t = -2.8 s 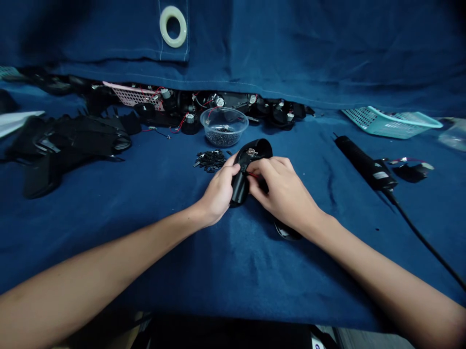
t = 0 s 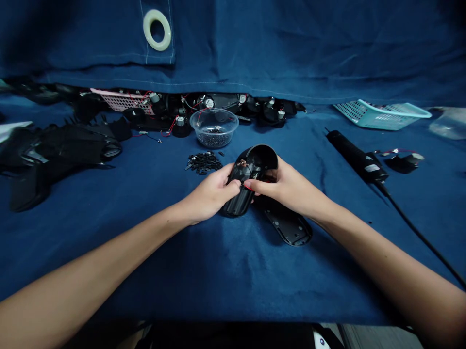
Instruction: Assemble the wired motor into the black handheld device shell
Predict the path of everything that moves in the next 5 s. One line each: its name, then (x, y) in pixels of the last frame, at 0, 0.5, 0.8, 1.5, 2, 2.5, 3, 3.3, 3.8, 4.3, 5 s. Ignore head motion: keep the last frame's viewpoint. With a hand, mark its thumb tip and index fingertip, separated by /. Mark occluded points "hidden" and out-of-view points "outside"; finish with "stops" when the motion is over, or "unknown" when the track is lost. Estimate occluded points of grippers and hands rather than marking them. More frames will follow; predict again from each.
black device shell with battery compartment: (247, 180) (247, 181) (246, 180) (247, 181) (247, 177) (247, 175) (246, 173) (238, 165) (243, 167) (244, 171) (245, 170)
left hand: (248, 182)/(254, 176) (243, 183)/(253, 174) (245, 183)/(254, 177) (244, 185)/(253, 174) (240, 173)/(257, 162) (245, 174)/(257, 148) (241, 172)/(253, 149) (233, 157)/(241, 148) (238, 159)/(245, 153) (241, 162)/(247, 153) (243, 163)/(247, 152)
right hand: (246, 182)/(246, 165) (246, 184)/(248, 165) (246, 185)/(247, 166) (245, 185)/(247, 166) (243, 181)/(253, 154) (245, 179)/(258, 150) (247, 171)/(251, 153) (255, 168)/(265, 152) (252, 173)/(249, 174) (252, 177)/(251, 187) (251, 180)/(255, 193)

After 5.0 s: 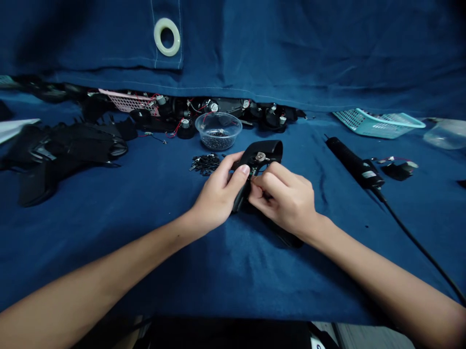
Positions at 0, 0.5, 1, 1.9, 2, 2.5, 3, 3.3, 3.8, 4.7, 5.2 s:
left hand: (248, 165)/(252, 155) (237, 160)/(250, 160) (231, 162)/(247, 156) (232, 164)/(247, 160) (234, 163)/(249, 158) (238, 161)/(247, 150) (239, 162)/(249, 157) (239, 161)/(248, 158) (239, 162)/(247, 158) stops
right hand: (255, 182)/(258, 194) (261, 181)/(264, 184) (260, 180)/(256, 184) (258, 181)/(255, 184) (258, 180)/(255, 183) (255, 178)/(253, 183) (255, 181)/(254, 188) (254, 180)/(253, 188) (254, 182)/(253, 190) (252, 181)/(252, 189) (251, 182)/(249, 188)

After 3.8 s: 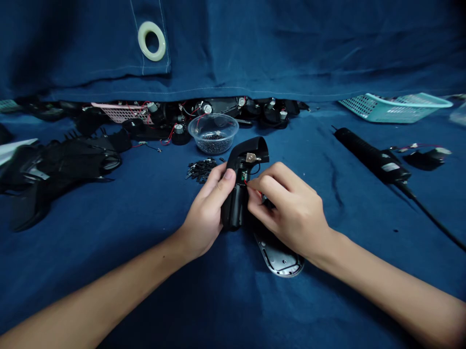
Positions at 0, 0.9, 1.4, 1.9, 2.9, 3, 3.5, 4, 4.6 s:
left hand: (234, 168)/(244, 162) (231, 170)/(243, 163) (231, 170)/(244, 164) (229, 172)/(244, 166) (221, 164)/(233, 163) (222, 166)/(236, 164) (220, 169)/(238, 169) (220, 171)/(237, 166) (222, 171)/(236, 164)
right hand: (253, 190)/(252, 200) (250, 190)/(252, 199) (249, 190)/(249, 198) (245, 190)/(246, 199) (262, 181)/(260, 190) (259, 184)/(257, 190) (256, 189)/(252, 193) (252, 189)/(248, 192) (250, 188)/(247, 191)

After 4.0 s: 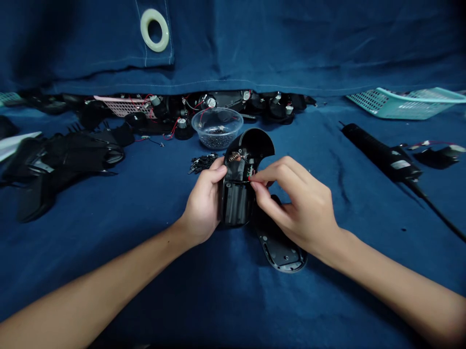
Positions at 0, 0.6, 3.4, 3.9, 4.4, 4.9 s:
black device shell with battery compartment: (241, 178) (241, 179) (228, 183) (228, 183) (266, 189) (261, 185)
black cover with wired motor: (280, 238) (280, 238) (280, 238) (280, 238) (292, 179) (288, 175)
pile of small black parts: (203, 164) (203, 164) (203, 164) (203, 164) (203, 164) (214, 163)

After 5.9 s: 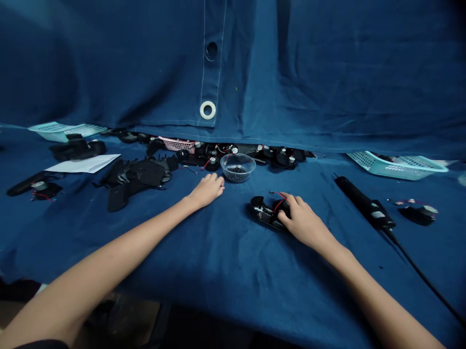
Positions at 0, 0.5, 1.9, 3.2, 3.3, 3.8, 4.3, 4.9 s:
black device shell with battery compartment: (267, 212) (267, 213) (265, 239) (259, 236) stops
black cover with wired motor: (284, 208) (284, 210) (295, 220) stops
pile of small black parts: (207, 187) (194, 184) (193, 188) stops
left hand: (224, 190)/(222, 185) (203, 183)/(195, 174) (255, 219)/(261, 198) (254, 213)/(264, 203) (253, 214)/(264, 202) (254, 220)/(263, 197) (257, 234)/(262, 198) (258, 229)/(265, 201)
right hand: (281, 209)/(280, 194) (281, 209)/(280, 195) (264, 221)/(261, 211) (263, 229)/(261, 229) stops

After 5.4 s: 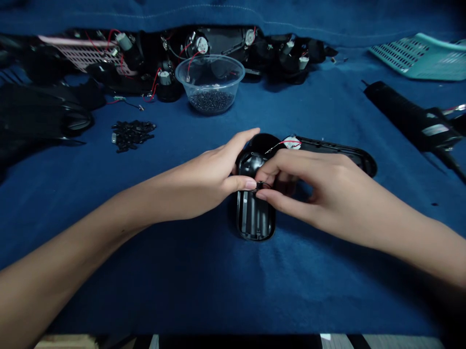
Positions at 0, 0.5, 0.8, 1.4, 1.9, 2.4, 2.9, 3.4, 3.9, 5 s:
black device shell with battery compartment: (257, 187) (254, 185) (254, 186) (252, 187) (253, 187) (254, 185) (255, 186) (255, 188) (247, 191) (247, 187)
left hand: (252, 180)/(266, 132) (246, 170)/(266, 139) (244, 167)/(264, 142) (241, 164)/(255, 140) (241, 164)/(253, 144) (242, 166)/(253, 148) (241, 166)/(253, 147) (244, 163)/(245, 125) (251, 190)/(258, 186) (247, 192)/(248, 179)
right hand: (268, 190)/(261, 188) (280, 189)/(276, 186) (276, 193)/(271, 192) (268, 195)/(266, 194) (267, 195)/(267, 199) (264, 196)/(274, 207) (271, 190)/(266, 192) (265, 192)/(263, 192) (261, 191)/(264, 196) (266, 179)/(259, 187)

